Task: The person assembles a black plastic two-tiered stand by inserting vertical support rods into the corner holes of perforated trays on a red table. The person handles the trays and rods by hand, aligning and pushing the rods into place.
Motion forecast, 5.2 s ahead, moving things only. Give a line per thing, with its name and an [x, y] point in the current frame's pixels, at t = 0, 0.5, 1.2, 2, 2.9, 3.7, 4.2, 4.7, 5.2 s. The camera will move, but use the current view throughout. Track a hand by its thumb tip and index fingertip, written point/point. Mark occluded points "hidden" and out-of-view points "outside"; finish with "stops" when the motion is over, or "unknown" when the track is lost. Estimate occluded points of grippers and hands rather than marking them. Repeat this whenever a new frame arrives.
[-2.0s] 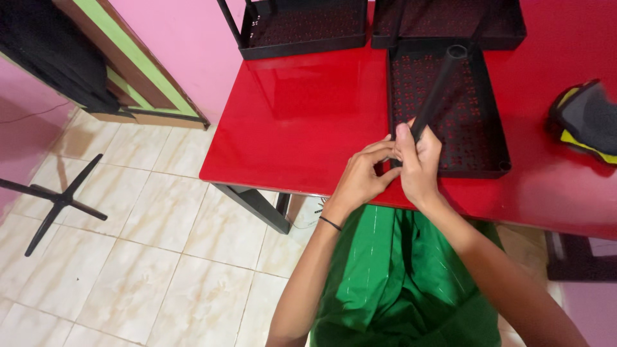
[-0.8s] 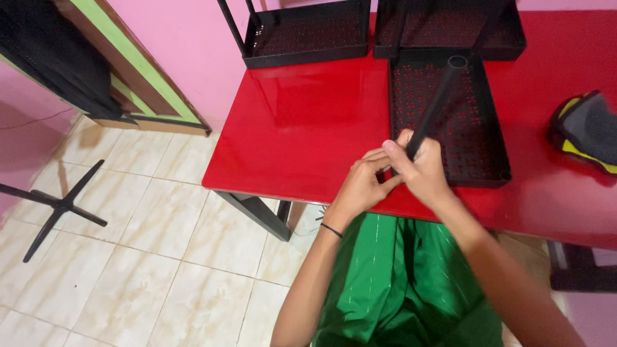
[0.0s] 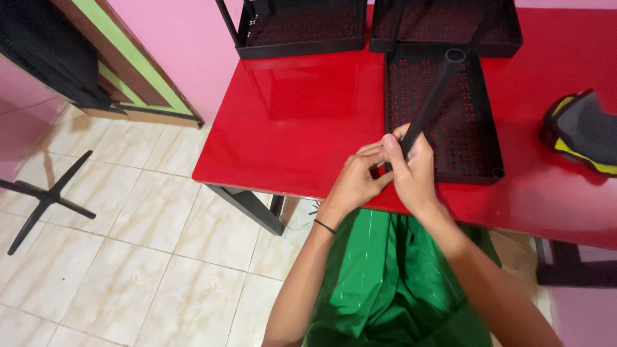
right hand: [393, 140]/[395, 149] [383, 135]/[398, 156] [388, 126]/[395, 150] [384, 132]/[397, 155] [388, 131]/[396, 149] [386, 125]/[398, 156] [397, 137]/[393, 144] [386, 133]/[403, 156] [387, 121]/[395, 150]

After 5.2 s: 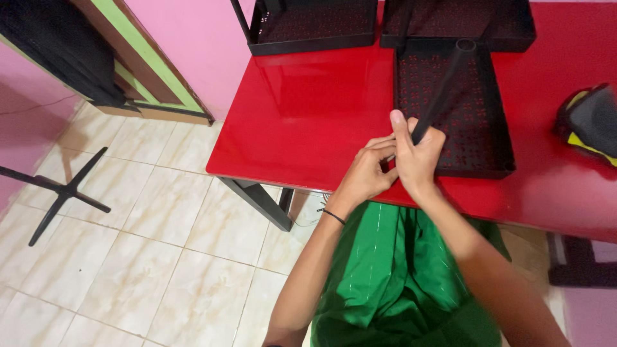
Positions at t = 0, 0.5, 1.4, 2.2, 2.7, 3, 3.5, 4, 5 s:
black perforated tray: [453, 109] [451, 109] [454, 108] [443, 108] [434, 116] [430, 128] [428, 121] [431, 120] [461, 114]
black plastic rod: [438, 98] [434, 93] [443, 89] [519, 47] outside outside [509, 8] outside [510, 9]
black plastic rod: [405, 20] [405, 20] [405, 20] [405, 20] [405, 20] [405, 20] [405, 20] [405, 20] outside
left hand: [401, 170]/[406, 152] [406, 167]/[404, 145] [407, 169]/[407, 148] [404, 154]/[391, 155] [398, 115]/[372, 92] [381, 112]/[378, 88] [380, 104]/[380, 78] [387, 102]/[388, 72] [394, 127]/[423, 97]
right hand: [397, 115]/[405, 144] [399, 132]/[397, 135] [406, 132]/[405, 133] [498, 88]/[474, 93] [588, 80]/[570, 83] [586, 55]/[576, 54] [518, 25]/[516, 20] [529, 3]/outside [577, 90]/[590, 80]

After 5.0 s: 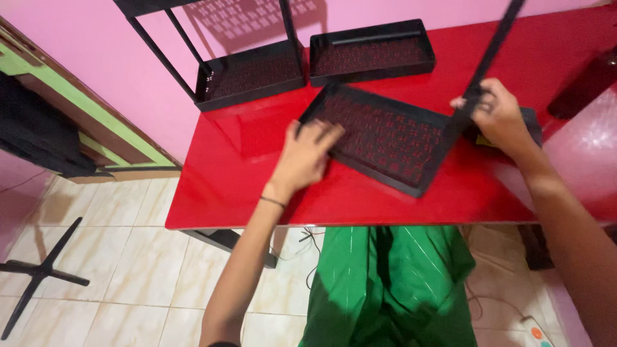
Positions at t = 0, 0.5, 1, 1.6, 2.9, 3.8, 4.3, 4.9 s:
black perforated tray: [378, 137] [372, 143] [364, 137] stops
black plastic rod: [489, 58] [462, 137] [436, 120] [439, 119] [441, 115] [442, 116] [436, 117] [440, 121]
left hand: [322, 157]/[338, 128] [325, 129]/[320, 116] [336, 203]/[337, 196] [403, 190]/[399, 183] [410, 184]/[404, 177] [410, 183]/[403, 178] [408, 186]/[401, 179] [410, 189]/[405, 182]
right hand: [466, 103]/[472, 94] [422, 181]/[430, 171] [405, 166]/[414, 162] [417, 155]/[424, 136] [407, 144]/[415, 163] [415, 146]/[408, 155] [400, 150]/[411, 167] [397, 155]/[420, 174]

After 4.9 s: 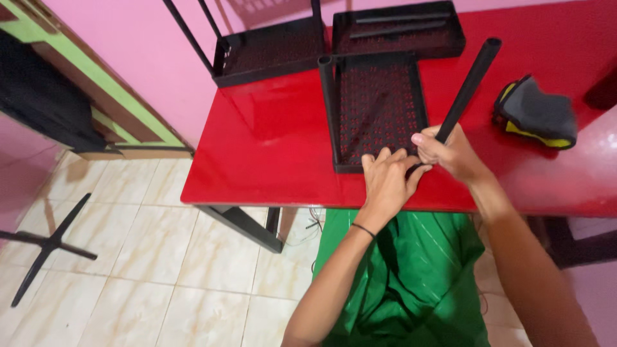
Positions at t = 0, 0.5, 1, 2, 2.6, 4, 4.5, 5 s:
right hand: [415, 134]/[437, 154] [418, 120]/[434, 146] [428, 125]/[432, 145] [416, 125]/[436, 145] [420, 124]/[435, 146] [420, 121]/[433, 146] [422, 131]/[424, 145] [423, 120]/[433, 147]

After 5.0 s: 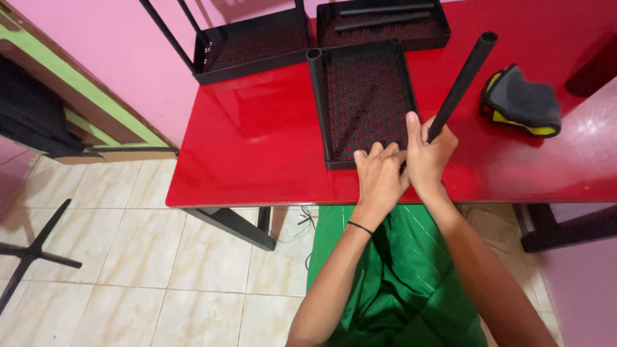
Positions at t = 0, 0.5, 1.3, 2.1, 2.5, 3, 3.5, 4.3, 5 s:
right hand: [414, 117]/[424, 143] [407, 131]/[420, 139] [405, 133]/[432, 148] [415, 124]/[422, 141] [417, 125]/[425, 144] [421, 130]/[419, 131] [423, 128]/[420, 136] [419, 126]/[415, 138] [415, 127]/[413, 137]

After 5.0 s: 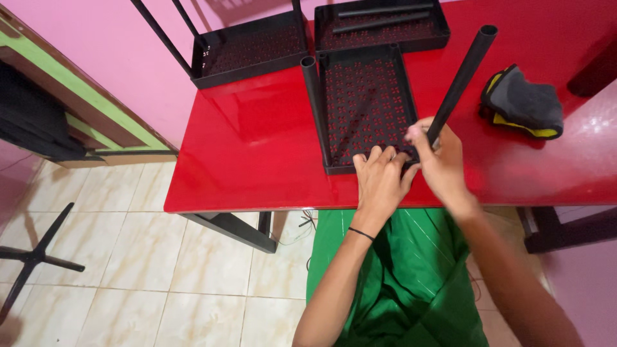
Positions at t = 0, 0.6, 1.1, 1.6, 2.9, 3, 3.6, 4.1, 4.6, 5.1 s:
black perforated tray: [366, 109] [365, 109] [368, 110] [366, 107] [367, 105] [364, 109] [366, 105] [378, 105] [408, 107] [423, 110]
black plastic rod: [456, 89] [454, 86] [458, 89] [457, 86] [459, 86] [456, 91] [460, 84] [470, 99] [515, 118] [547, 119]
left hand: [418, 168]/[408, 160] [420, 166]/[411, 161] [416, 168]/[409, 157] [414, 168]/[408, 158] [411, 172]/[405, 166] [405, 170]/[401, 164] [408, 171]/[409, 138] [413, 177]/[420, 146] [430, 189]/[440, 162] [438, 186]/[435, 174]
right hand: [416, 129]/[414, 140] [410, 122]/[429, 143] [420, 124]/[419, 139] [417, 115]/[419, 144] [408, 127]/[425, 144] [408, 126]/[424, 144] [409, 126]/[424, 143] [414, 132]/[427, 151] [437, 144]/[448, 165] [455, 152]/[464, 169]

